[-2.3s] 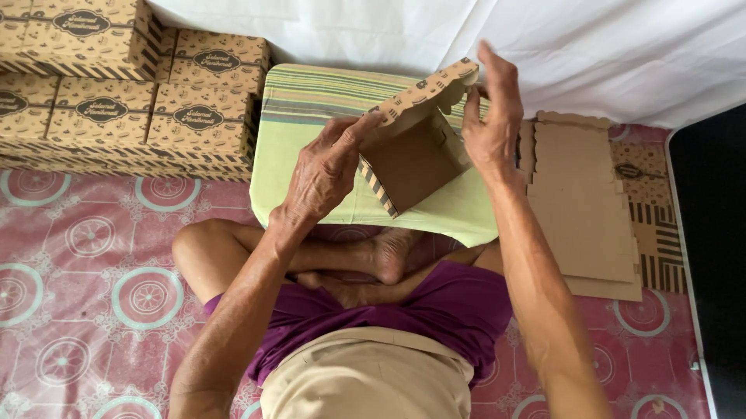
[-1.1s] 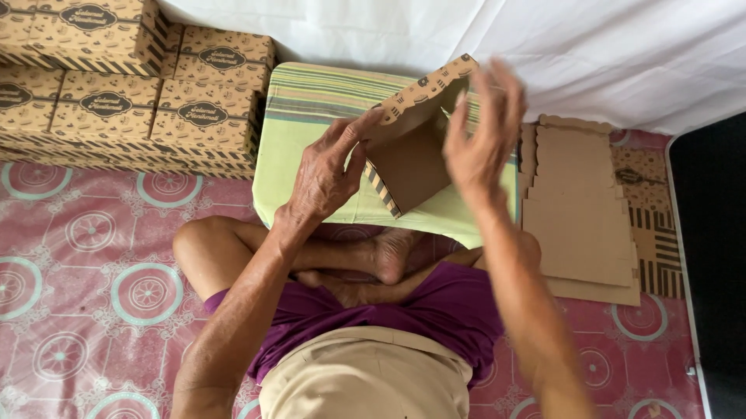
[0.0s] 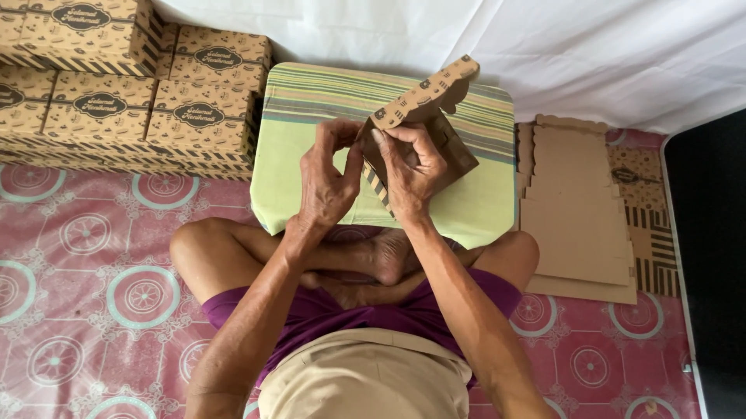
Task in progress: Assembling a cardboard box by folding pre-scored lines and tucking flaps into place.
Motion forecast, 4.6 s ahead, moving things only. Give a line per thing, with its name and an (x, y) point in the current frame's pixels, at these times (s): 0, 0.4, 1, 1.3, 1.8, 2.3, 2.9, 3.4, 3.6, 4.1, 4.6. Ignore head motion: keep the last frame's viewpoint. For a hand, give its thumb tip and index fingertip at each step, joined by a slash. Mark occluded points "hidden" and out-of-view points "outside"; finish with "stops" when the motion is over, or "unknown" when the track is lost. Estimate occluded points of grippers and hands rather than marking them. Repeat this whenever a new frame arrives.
left hand: (361, 142)/(360, 122) (361, 135)/(361, 132) (372, 136)/(370, 135) (371, 134)/(370, 135) (373, 135)/(371, 135) (374, 138)/(371, 139) (374, 142)/(375, 138) (373, 142)/(374, 139) (372, 142)/(373, 138) (374, 145)/(371, 142) (373, 147)/(368, 144)
right hand: (373, 134)/(382, 133) (384, 134)/(384, 132) (378, 136)/(384, 135) (377, 136)/(385, 136) (377, 144)/(385, 142) (380, 143)/(386, 144) (380, 146)/(388, 144) (384, 146)/(385, 146) (383, 149)/(386, 146) (381, 152)/(387, 152) (386, 152)/(392, 151)

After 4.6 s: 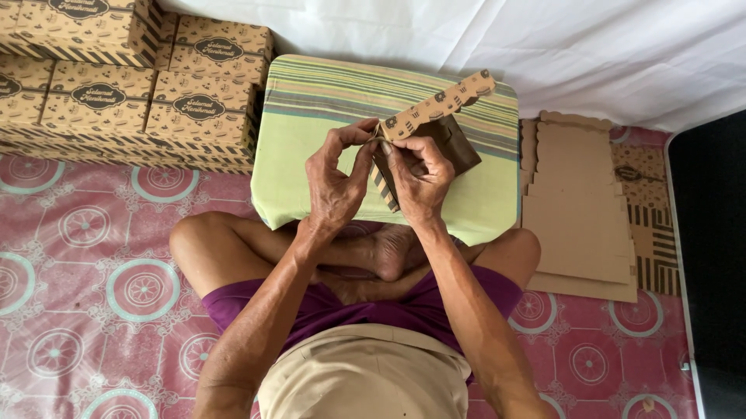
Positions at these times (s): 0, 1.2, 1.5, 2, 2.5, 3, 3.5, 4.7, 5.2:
left hand: (376, 142)/(371, 138) (380, 141)/(379, 141) (383, 144)/(380, 143) (378, 148)/(377, 145) (380, 145)/(373, 126) (381, 145)/(376, 126) (376, 150)/(376, 145) (391, 153)/(381, 124) (381, 156)/(380, 129)

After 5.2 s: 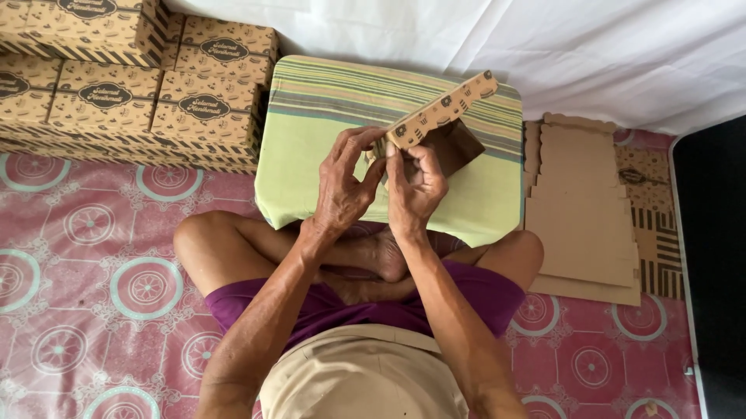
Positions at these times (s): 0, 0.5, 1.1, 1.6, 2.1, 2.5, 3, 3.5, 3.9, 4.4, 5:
patterned cardboard box with hinged lid: (434, 135) (435, 136) (436, 134) (436, 137) (436, 136) (435, 134) (433, 132) (432, 133) (438, 132) (432, 139) (418, 137)
left hand: (386, 155)/(386, 129) (382, 153)/(388, 129) (383, 153)/(391, 132) (382, 153)/(390, 134) (383, 153)/(392, 136) (378, 154)/(389, 137) (374, 157)/(377, 139) (373, 161)/(375, 141) (399, 165)/(401, 128) (385, 162)/(390, 127) (358, 136)/(373, 106)
right hand: (388, 153)/(393, 156) (392, 148)/(400, 151) (398, 149)/(403, 157) (393, 150)/(402, 161) (398, 151)/(402, 163) (396, 148)/(405, 165) (398, 147)/(410, 166) (401, 148)/(409, 166) (397, 147)/(407, 164) (513, 351)/(528, 320) (603, 395)/(610, 330)

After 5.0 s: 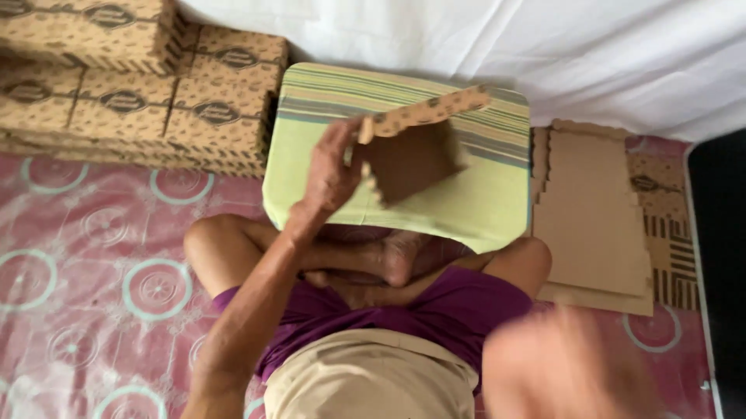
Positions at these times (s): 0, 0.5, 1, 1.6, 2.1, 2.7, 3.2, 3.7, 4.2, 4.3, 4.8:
patterned cardboard box with hinged lid: (414, 147) (380, 143) (385, 150) (372, 145) (373, 144) (374, 144) (374, 142) (373, 143) stops
left hand: (357, 147)/(370, 118) (320, 103)/(329, 106) (329, 140)/(311, 116) (427, 158)/(419, 152) (420, 159)/(418, 160) (423, 158)/(421, 157) (424, 157)/(422, 156) (421, 160)/(416, 162) stops
right hand: (587, 387)/(591, 323) (428, 159)/(454, 132) (442, 144)/(451, 139) (434, 151)/(441, 151) (440, 153)/(438, 153) (440, 158)/(441, 151) (436, 152)/(436, 150) (433, 152)/(435, 149) (430, 155)/(431, 154) stops

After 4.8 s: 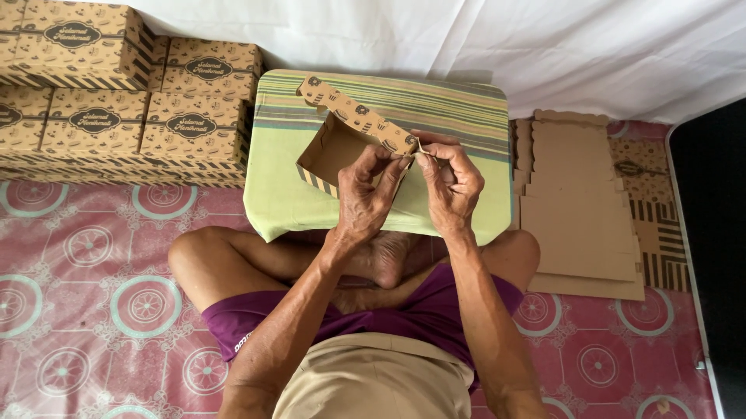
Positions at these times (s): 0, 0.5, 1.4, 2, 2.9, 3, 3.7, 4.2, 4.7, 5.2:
patterned cardboard box with hinged lid: (353, 142) (351, 143) (348, 145) (347, 145) (349, 146) (349, 145) (353, 146) (362, 133) (372, 138) (373, 139)
left hand: (407, 161)/(403, 165) (405, 162)/(397, 167) (405, 168)/(396, 169) (396, 165)/(396, 163) (406, 155)/(403, 159) (405, 153)/(403, 157) (407, 148)/(403, 149) (373, 147)/(382, 145) (322, 81)/(319, 72) (314, 93)/(315, 92)
right hand: (419, 153)/(418, 150) (417, 156)/(416, 154) (410, 159)/(411, 158) (408, 162)/(410, 158) (424, 162)/(423, 151) (424, 163)/(423, 151) (416, 166)/(421, 141) (425, 123)/(428, 115) (448, 107)/(445, 102) (444, 92)/(443, 104)

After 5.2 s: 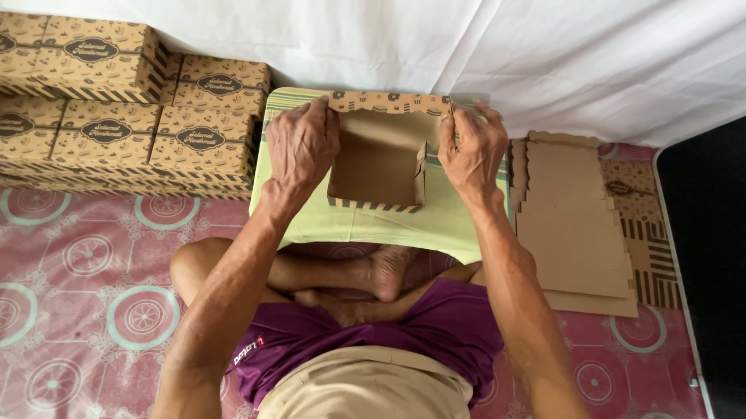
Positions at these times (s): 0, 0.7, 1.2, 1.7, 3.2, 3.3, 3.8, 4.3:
patterned cardboard box with hinged lid: (381, 151) (380, 155) (382, 161) (384, 172) stops
left hand: (326, 106)/(326, 105) (328, 115)/(325, 127) (336, 124)/(329, 135) (330, 146)/(336, 110) (323, 201)/(338, 168) (323, 202)/(336, 169) (369, 206)/(382, 189) (357, 199)/(371, 189)
right hand: (451, 110)/(449, 120) (449, 122)/(445, 115) (450, 133)/(449, 129) (446, 163)/(446, 133) (428, 210)/(418, 185) (428, 211)/(417, 187) (401, 207)/(392, 190) (396, 202)/(389, 189)

